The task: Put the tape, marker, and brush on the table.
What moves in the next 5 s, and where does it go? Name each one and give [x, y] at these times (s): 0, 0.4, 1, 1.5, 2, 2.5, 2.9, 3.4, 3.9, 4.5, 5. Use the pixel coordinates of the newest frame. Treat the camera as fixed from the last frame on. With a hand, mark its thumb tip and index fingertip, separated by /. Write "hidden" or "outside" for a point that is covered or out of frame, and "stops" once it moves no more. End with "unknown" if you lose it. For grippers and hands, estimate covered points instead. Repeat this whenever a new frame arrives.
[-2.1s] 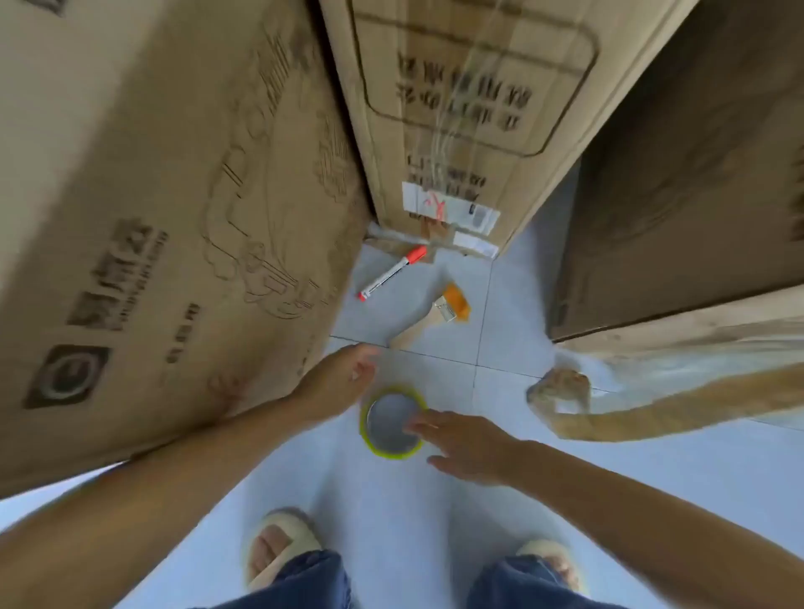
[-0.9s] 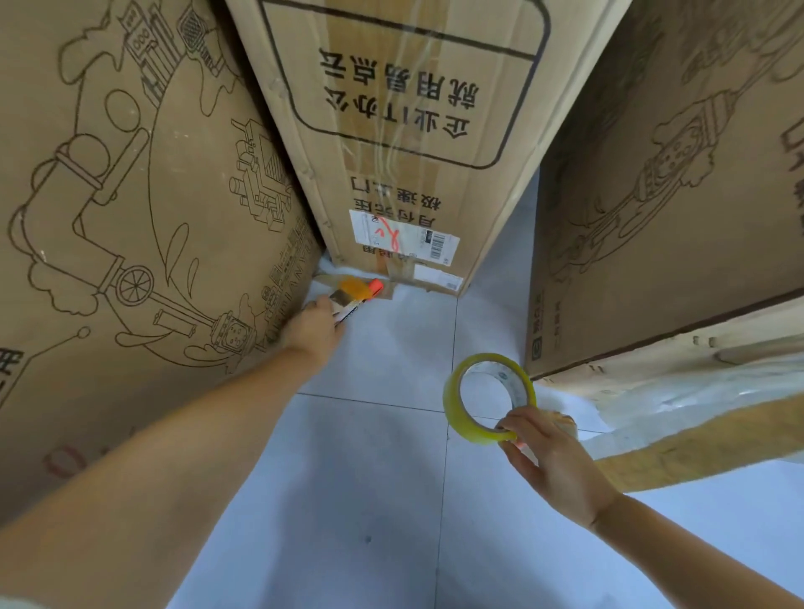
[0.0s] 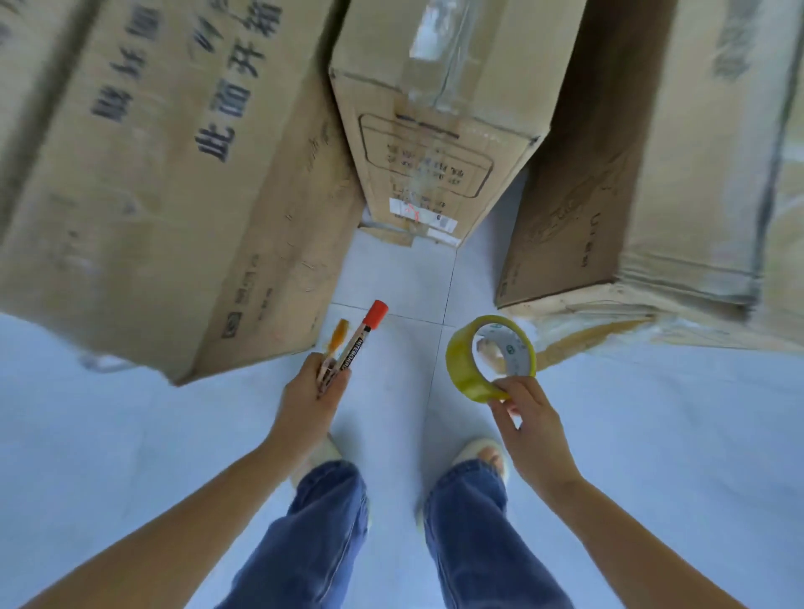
yellow tape roll: [491, 359] outside hidden hidden hidden hidden hidden hidden hidden hidden hidden
left hand: [346, 367]/[343, 373] outside unknown
right hand: [493, 400]/[489, 390] outside unknown

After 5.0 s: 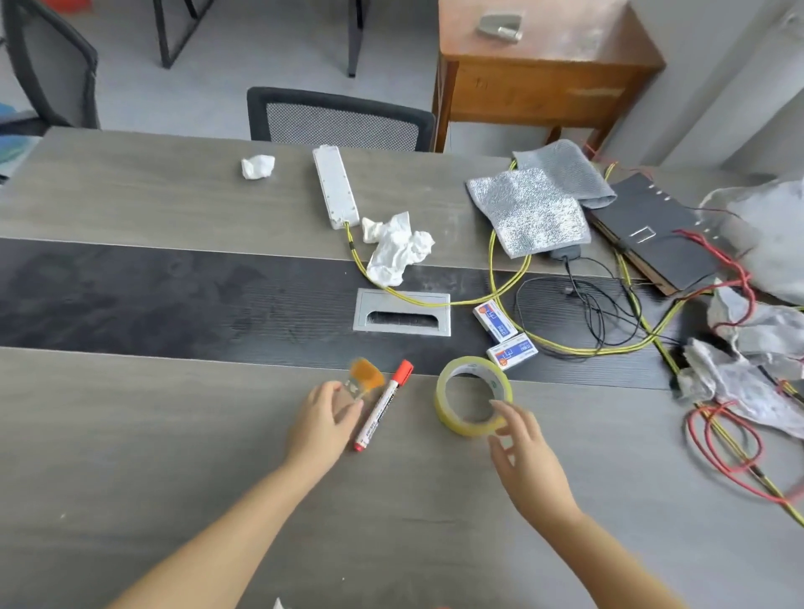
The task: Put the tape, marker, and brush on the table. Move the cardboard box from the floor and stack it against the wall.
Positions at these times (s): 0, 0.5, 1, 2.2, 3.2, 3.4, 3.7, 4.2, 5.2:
wooden brush with orange bristles: [356, 384] [352, 384] [342, 394] stops
left hand: [355, 399]/[341, 387] [335, 411]/[326, 378] outside/[175, 606] unknown
right hand: [493, 440]/[488, 406] [512, 497]/[512, 462] [424, 471]/[412, 441] outside unknown

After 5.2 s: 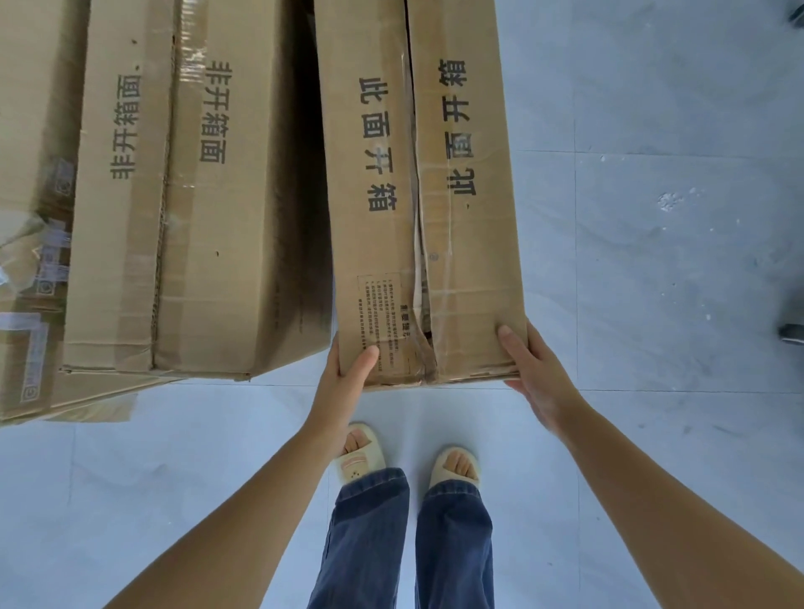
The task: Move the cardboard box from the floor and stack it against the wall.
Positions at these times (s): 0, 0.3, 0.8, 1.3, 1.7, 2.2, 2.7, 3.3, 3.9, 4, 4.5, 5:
narrow cardboard box with loose top flaps: [421, 188] [427, 176] [453, 228] hidden hidden hidden hidden hidden hidden hidden outside outside
left hand: [381, 343]/[364, 325] [361, 359]/[344, 335] outside/[233, 508] unknown
right hand: [497, 325]/[497, 306] [537, 333]/[535, 301] outside unknown

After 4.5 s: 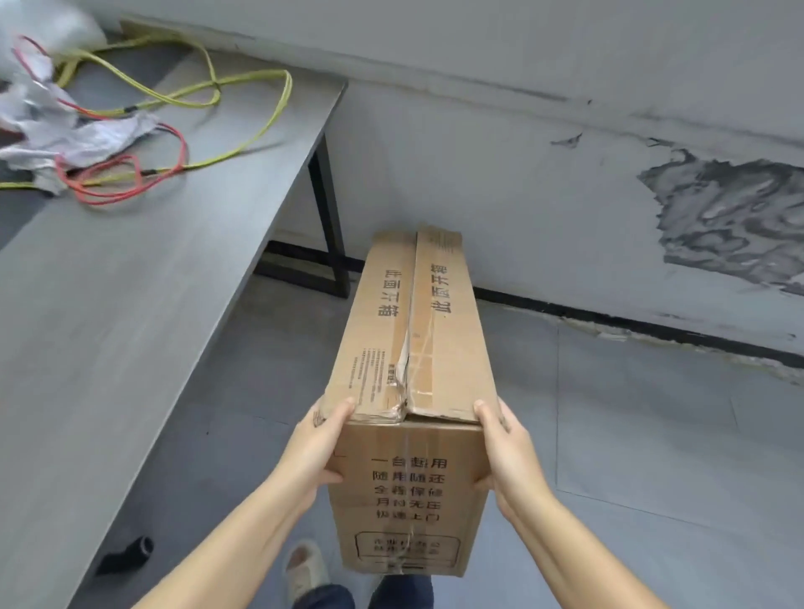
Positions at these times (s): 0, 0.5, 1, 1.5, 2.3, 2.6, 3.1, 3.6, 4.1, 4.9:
narrow cardboard box with loose top flaps: [411, 389] [408, 377] [393, 316] [384, 323] [384, 323] [384, 323] hidden hidden hidden hidden
left hand: [347, 395]/[343, 387] [352, 483]/[346, 489] [337, 419]/[336, 418] [323, 425]/[316, 417] outside/[275, 584] outside unknown
right hand: [479, 403]/[478, 391] [449, 489]/[454, 467] [427, 415]/[429, 399] [416, 428]/[424, 412] outside unknown

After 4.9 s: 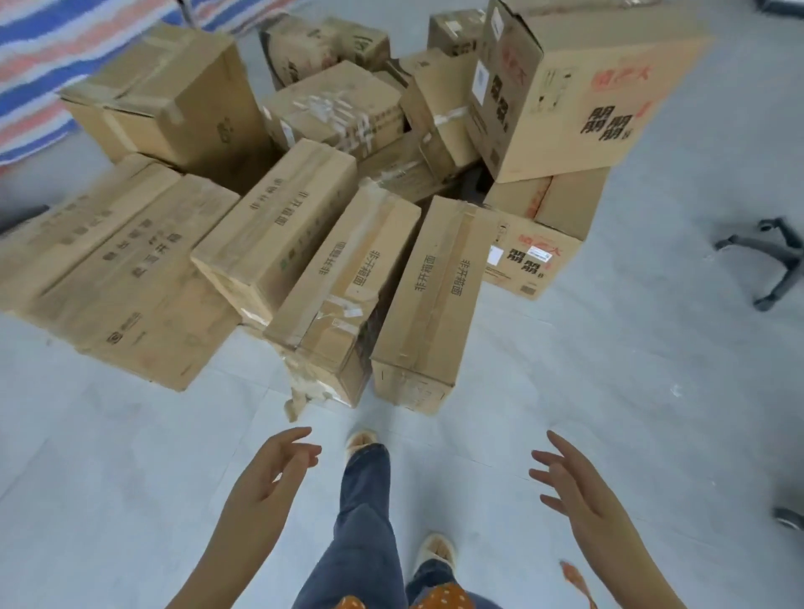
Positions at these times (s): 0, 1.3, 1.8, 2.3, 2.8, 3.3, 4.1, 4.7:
narrow cardboard box with taped-shut top: [433, 301] [451, 283] [471, 272] [484, 164] [400, 275] outside hidden hidden
left hand: [309, 443]/[320, 433] [406, 316]/[403, 310] [418, 248]/[414, 247] [430, 163]/[414, 161] [350, 337]/[344, 327] unknown
right hand: [546, 460]/[544, 435] [473, 336]/[475, 336] [514, 281]/[511, 284] [586, 179]/[571, 173] [547, 229]/[518, 214] outside unknown

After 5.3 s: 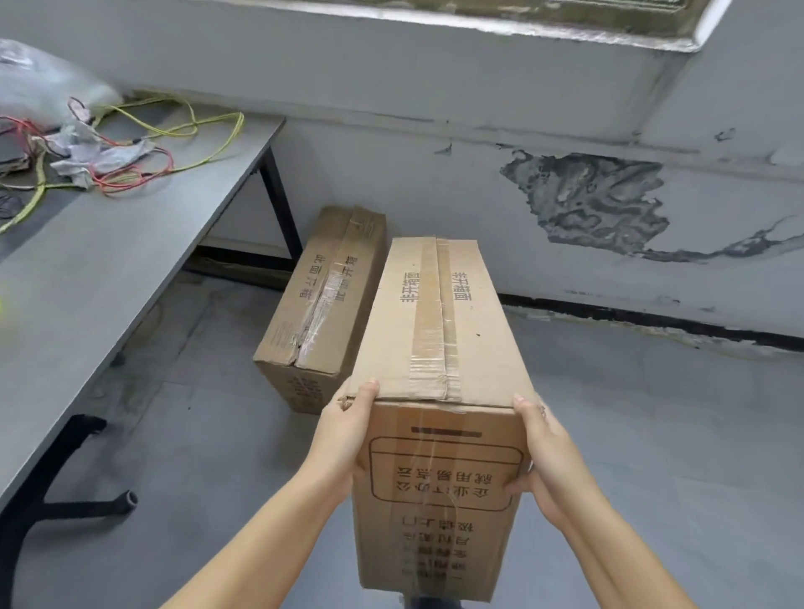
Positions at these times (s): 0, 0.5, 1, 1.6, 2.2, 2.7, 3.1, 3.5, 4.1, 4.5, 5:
narrow cardboard box with taped-shut top: [440, 408] [413, 335] [403, 333] [407, 304] [398, 317] [398, 317] [398, 317] [398, 317] hidden hidden hidden
left hand: [369, 378]/[377, 367] [375, 354]/[369, 349] [352, 383]/[355, 389] [337, 370]/[336, 375] [304, 320]/[311, 303] [262, 348]/[287, 324] [282, 377]/[315, 369] outside unknown
right hand: [519, 395]/[510, 378] [457, 380]/[456, 360] [426, 391]/[433, 375] [419, 375]/[425, 363] [499, 323]/[498, 298] [553, 446]/[554, 396] outside unknown

